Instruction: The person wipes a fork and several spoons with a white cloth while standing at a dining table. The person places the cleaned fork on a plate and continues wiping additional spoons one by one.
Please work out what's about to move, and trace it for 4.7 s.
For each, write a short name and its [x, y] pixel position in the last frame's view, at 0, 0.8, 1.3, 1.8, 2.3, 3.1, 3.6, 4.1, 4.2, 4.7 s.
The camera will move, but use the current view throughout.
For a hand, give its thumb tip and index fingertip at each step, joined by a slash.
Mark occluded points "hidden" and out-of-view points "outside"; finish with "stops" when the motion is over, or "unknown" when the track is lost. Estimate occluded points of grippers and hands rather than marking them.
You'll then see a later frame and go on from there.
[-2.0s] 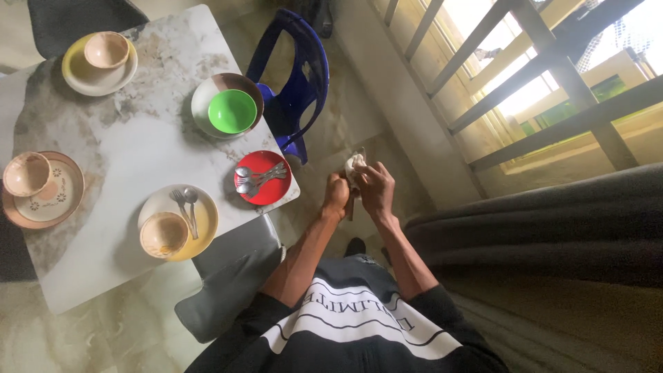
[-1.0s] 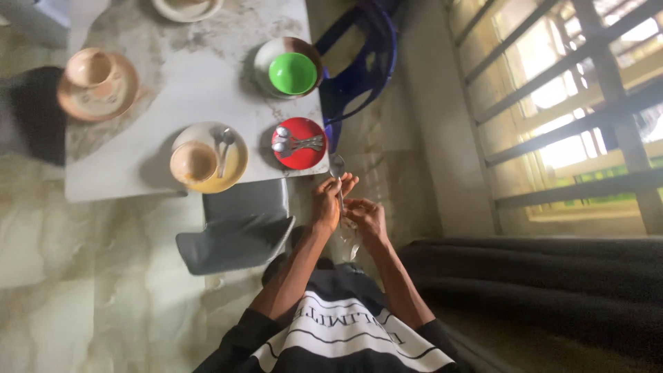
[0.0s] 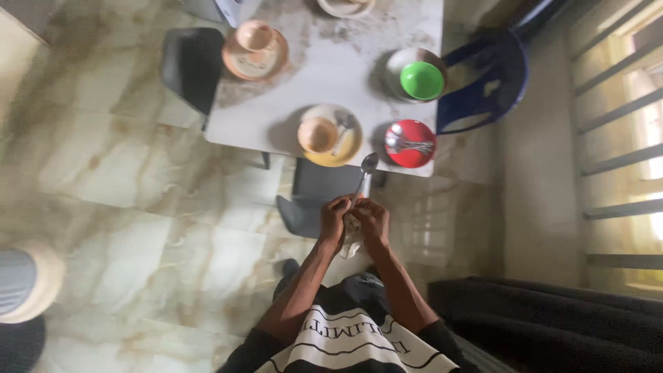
white cloth: [352, 234] [270, 171] [247, 116] [240, 71] [258, 52] [268, 50] stops
metal spoon: [364, 178] [286, 123] [267, 75] [270, 43] [286, 36] [296, 39] [297, 47] stops
left hand: [348, 202]/[359, 196] [265, 155]/[270, 147] [247, 99]/[253, 93] [248, 58]/[255, 56] [265, 44]/[272, 46] [277, 42]/[283, 46] stops
right hand: [353, 209]/[353, 205] [275, 150]/[273, 148] [257, 96]/[256, 94] [255, 56]/[257, 58] [270, 39]/[271, 43] [282, 48]/[285, 50] [281, 53]/[283, 56] stops

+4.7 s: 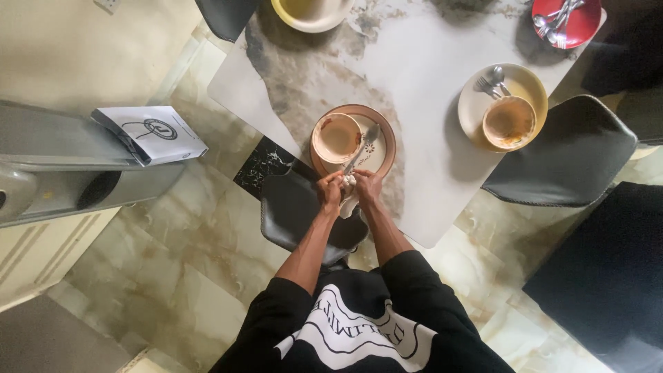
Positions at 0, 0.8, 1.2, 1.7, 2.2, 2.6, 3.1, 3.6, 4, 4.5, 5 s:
white cloth: [349, 192] [410, 189] [477, 199] [598, 207] outside outside outside outside outside outside outside
metal spoon: [362, 149] [354, 49] stops
left hand: [341, 174]/[344, 169] [393, 198]/[395, 188] [469, 196]/[468, 194] [586, 192]/[577, 192] [654, 169]/[647, 147] outside outside outside outside outside outside
right hand: [355, 173]/[354, 171] [435, 184]/[426, 171] [499, 201]/[493, 183] [623, 215]/[617, 209] outside outside outside outside outside outside outside

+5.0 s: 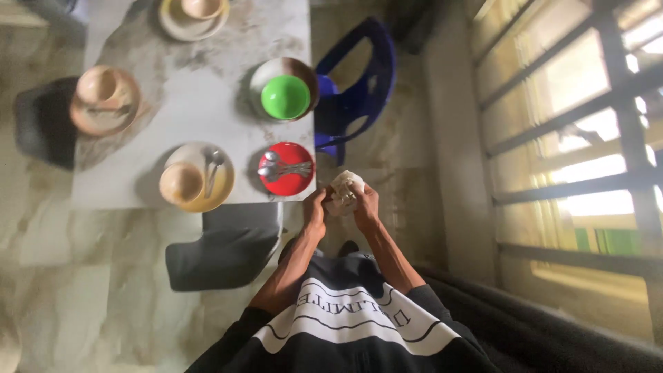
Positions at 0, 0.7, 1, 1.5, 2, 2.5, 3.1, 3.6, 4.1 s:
white cloth: [344, 191] [299, 181] [295, 176] [293, 177] [308, 169] [384, 173] [425, 197] [432, 207] [425, 204]
metal fork: hidden hidden hidden hidden [290, 161] [354, 165] [406, 208] [410, 216] [398, 215]
left hand: [324, 191]/[332, 189] [293, 177]/[296, 171] [285, 172]/[288, 167] [278, 174]/[280, 170] [300, 167]/[303, 157] [351, 172]/[357, 163] [414, 207]/[423, 200] [417, 218]/[427, 214] [406, 216]/[416, 213]
right hand: [351, 184]/[345, 181] [297, 179]/[300, 166] [294, 178]/[294, 167] [294, 179]/[292, 170] [308, 165]/[305, 161] [385, 166]/[382, 162] [428, 201]/[438, 197] [433, 212]/[434, 211] [423, 205]/[426, 203]

